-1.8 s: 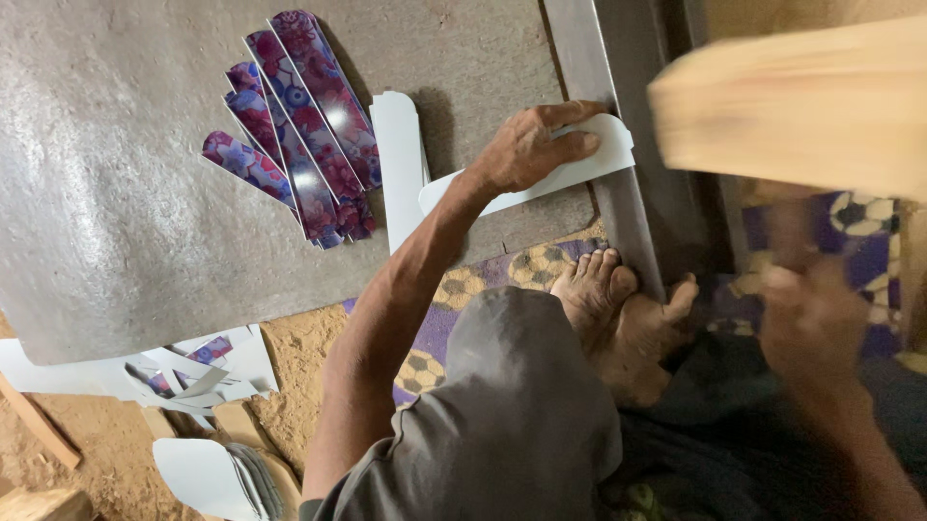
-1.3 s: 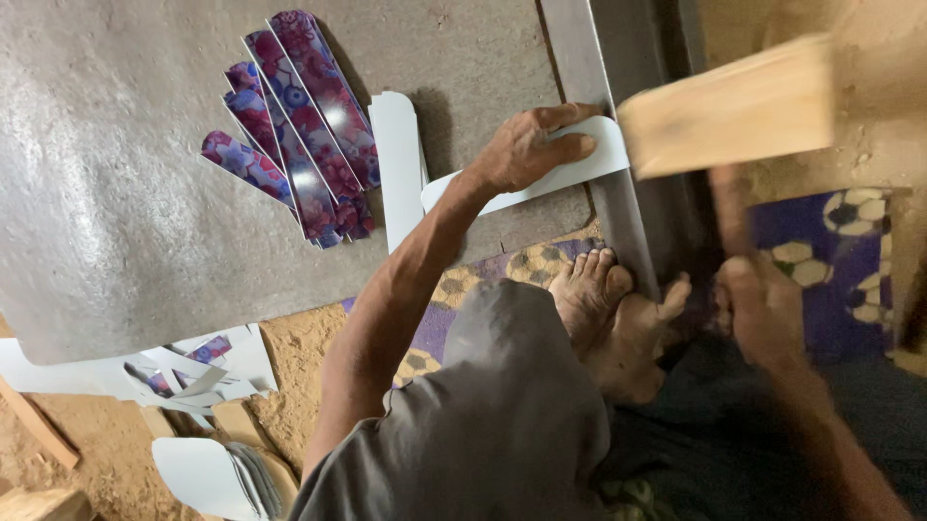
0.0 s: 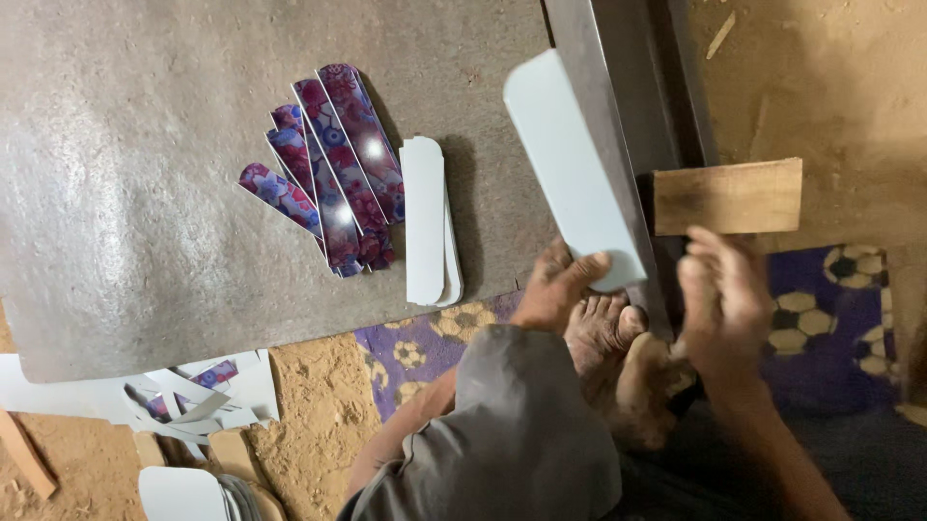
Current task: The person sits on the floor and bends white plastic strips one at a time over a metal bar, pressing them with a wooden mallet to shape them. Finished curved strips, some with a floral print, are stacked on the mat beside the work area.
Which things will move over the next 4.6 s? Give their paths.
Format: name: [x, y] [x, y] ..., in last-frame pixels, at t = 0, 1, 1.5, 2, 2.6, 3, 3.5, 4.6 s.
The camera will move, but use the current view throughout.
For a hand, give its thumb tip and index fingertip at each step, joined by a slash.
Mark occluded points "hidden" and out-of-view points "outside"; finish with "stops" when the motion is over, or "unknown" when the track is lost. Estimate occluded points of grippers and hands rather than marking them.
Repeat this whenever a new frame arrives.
wooden mallet: [729, 214] hidden hidden [917, 209] [801, 206] [790, 221] [847, 143] [816, 90]
bunch of white strips with floral backs: [574, 171] [588, 123] [590, 120] [588, 116] [608, 155] [623, 216] [629, 224] [627, 227]
left hand: [597, 259]/[589, 235] [609, 200]/[612, 182] [610, 200]/[609, 182] [611, 198]/[615, 182] [633, 238]/[628, 220] [644, 302]/[643, 281] [605, 146]/[601, 115] [614, 147]/[614, 121]
right hand: [697, 262]/[697, 246] outside/[875, 399] [925, 386]/[849, 372] [843, 330]/[782, 343] [797, 335]/[810, 357] [788, 363]/[793, 394] [807, 265]/[762, 290] [810, 243]/[779, 271]

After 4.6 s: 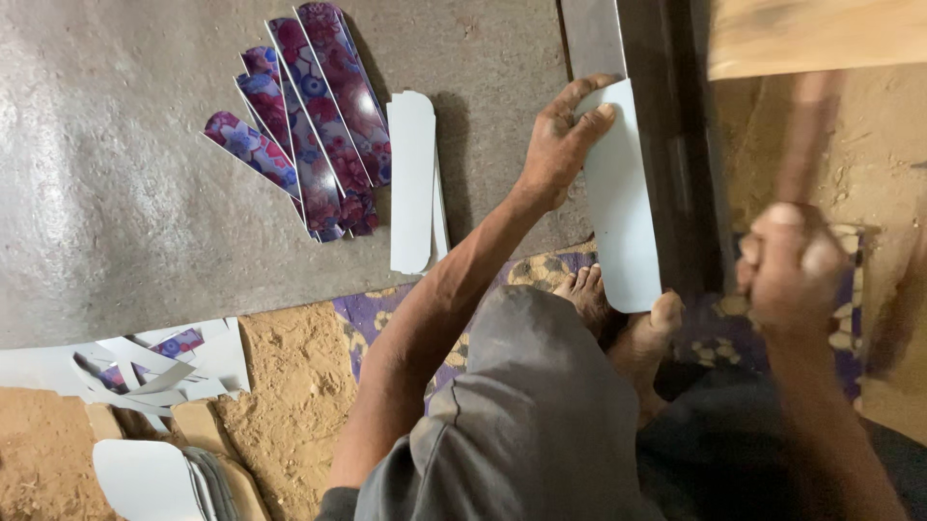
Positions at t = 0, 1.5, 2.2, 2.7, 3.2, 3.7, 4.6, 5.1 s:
wooden mallet: [820, 61] [885, 143] [748, 217] [765, 193] [784, 168] [733, 155] [851, 340] [756, 196]
bunch of white strips with floral backs: [620, 197] [620, 197] [616, 197] [617, 198] [616, 197] [619, 196] [607, 117] [605, 111]
left hand: [614, 112]/[614, 85] [617, 173]/[598, 107] [624, 173]/[604, 110] [625, 192]/[603, 114] [629, 191]/[607, 112] [634, 234]/[609, 161] [630, 207]/[610, 117] [616, 191]/[572, 118]
right hand: [799, 217]/[765, 244] [823, 299]/[798, 309] [763, 332]/[751, 347] [895, 383]/[838, 376] [768, 292]/[746, 329] [739, 269]/[748, 297] [878, 301]/[804, 303] [741, 301]/[742, 328]

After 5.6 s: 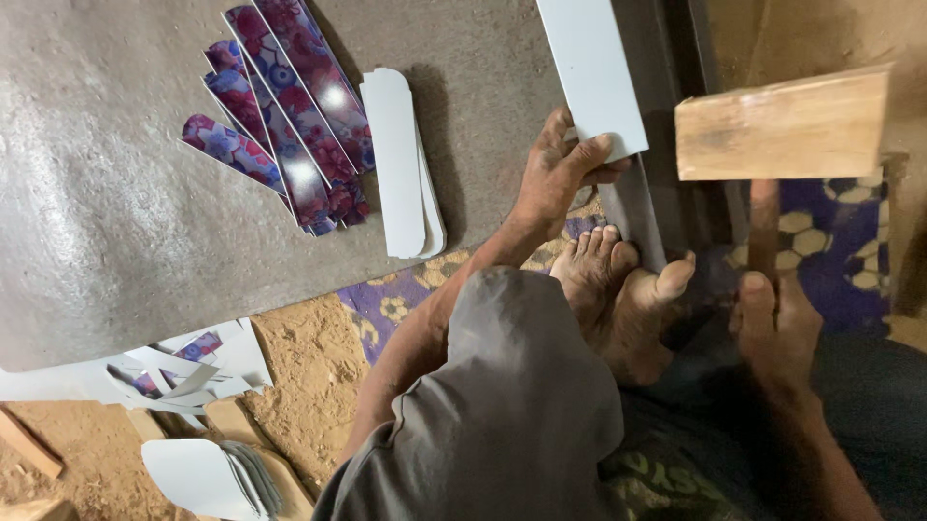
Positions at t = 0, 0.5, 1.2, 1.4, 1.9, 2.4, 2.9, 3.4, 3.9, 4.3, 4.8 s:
wooden mallet: [773, 153] [819, 135] [820, 111] [820, 104] [748, 140] [752, 146] [737, 79] [735, 43] outside [796, 14] [823, 121]
bunch of white strips with floral backs: [587, 46] [592, 48] [591, 51] [593, 45] [592, 89] [611, 141] [620, 143] stops
left hand: [603, 136]/[597, 115] [606, 134]/[600, 119] [609, 134]/[602, 128] [608, 130]/[606, 124] [624, 185]/[611, 170] [610, 187]/[599, 168] [589, 43]/[596, 31] [590, 35]/[599, 24] [594, 39]/[603, 30] [590, 38]/[592, 28] [612, 18]/[570, 25]
right hand: [758, 272]/[744, 289] [809, 260]/[781, 268] [895, 289]/[841, 275] [775, 259]/[788, 267] [749, 260]/[762, 271] [751, 273]/[753, 293] [744, 217]/[728, 241] [797, 186]/[780, 202] [821, 175]/[796, 189] [780, 171]/[790, 195] outside/[874, 281]

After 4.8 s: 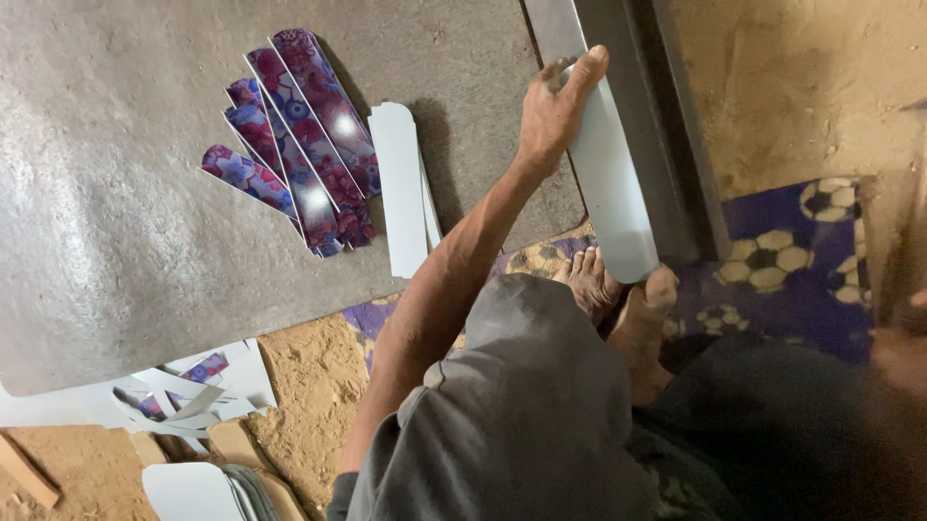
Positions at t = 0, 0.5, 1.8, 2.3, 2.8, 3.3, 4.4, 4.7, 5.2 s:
wooden mallet: [797, 146] [825, 227] [801, 133] [863, 222] [733, 63] [702, 136] [696, 94] [694, 81] [853, 266]
bunch of white strips with floral backs: [608, 171] [610, 171] [610, 168] [610, 170] [608, 170] [608, 169] [577, 83] stops
left hand: [597, 59]/[560, 64] [595, 67]/[561, 65] [582, 80]/[579, 89] [582, 93]/[579, 85] [580, 97]/[576, 93] [625, 229]/[585, 158] [611, 177]/[571, 89] stops
right hand: [917, 302]/[853, 295] [807, 315]/[784, 321] [845, 273]/[789, 284] [836, 227]/[787, 239] [777, 172]/[746, 208] [712, 249]/[732, 266] [843, 281]/[802, 282] [777, 203]/[740, 224] [845, 262]/[789, 276]

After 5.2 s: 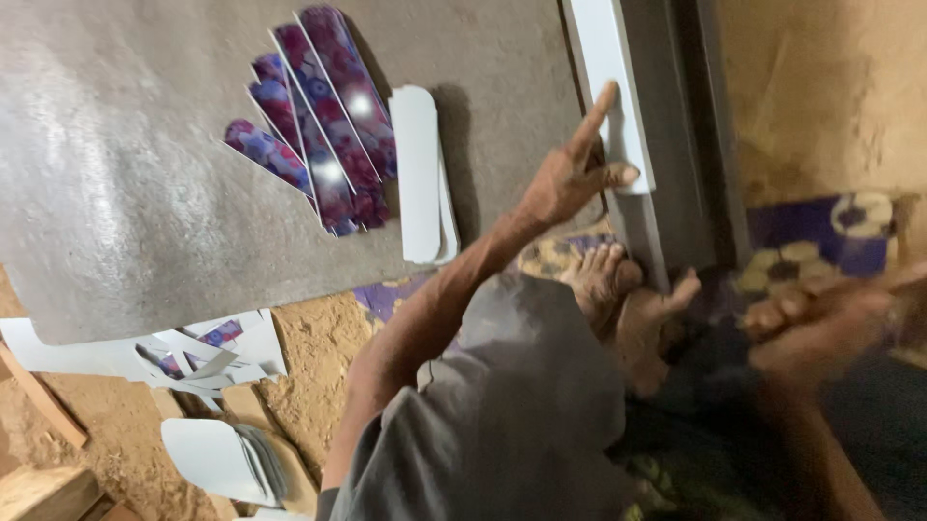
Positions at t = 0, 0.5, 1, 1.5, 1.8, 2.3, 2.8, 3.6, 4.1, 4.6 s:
wooden mallet: [876, 287] [887, 191] [767, 28] [835, 87] [753, 132] stops
bunch of white strips with floral backs: [610, 78] [620, 124] [623, 126] [625, 124] [614, 108] [561, 116] [536, 128] [518, 142] [518, 119] [526, 117]
left hand: [635, 175]/[600, 84] [647, 234]/[618, 149] [651, 233]/[622, 139] [657, 157]/[598, 82] [601, 135]/[617, 96] [536, 123]/[563, 156] [511, 111]/[546, 140] [518, 122]/[543, 153] [505, 114]/[530, 144] [506, 117]/[530, 143]
right hand: [868, 282]/[808, 292] [845, 240]/[798, 254] [773, 178]/[748, 216] [795, 209]/[797, 234] [781, 230]/[766, 212] [593, 224]/[571, 216] [587, 225]/[571, 216] [579, 220]/[563, 222] [575, 227]/[565, 220] [577, 226]/[577, 226]

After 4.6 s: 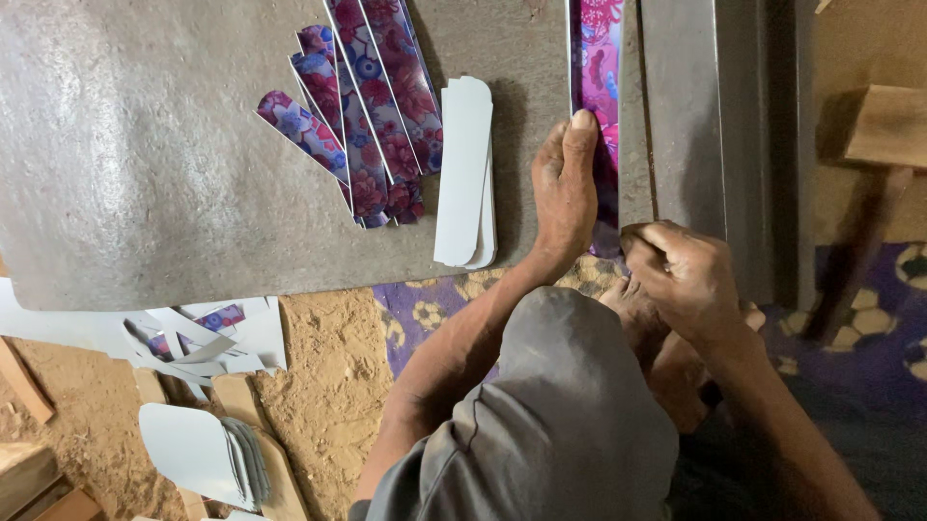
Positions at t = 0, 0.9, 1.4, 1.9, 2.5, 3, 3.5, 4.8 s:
bunch of white strips with floral backs: [598, 122] [582, 126] [584, 130] [642, 141] [618, 141] [465, 103] [499, 104] [559, 119]
single floral strip: hidden hidden hidden hidden [670, 138] [510, 97] [373, 81] [373, 81]
left hand: [580, 118]/[598, 149] [561, 116]/[578, 145] [568, 122]/[591, 154] [650, 258]/[623, 169] [619, 209]/[619, 182] [505, 178]/[512, 152] [493, 129]/[523, 138] [542, 114]/[572, 158]
right hand: [635, 243]/[634, 243] [603, 256]/[608, 247] [606, 244]/[589, 225] [652, 275]/[647, 236] [657, 257]/[656, 237] [523, 195]/[518, 195] [577, 215]/[556, 191] [599, 258]/[592, 230]

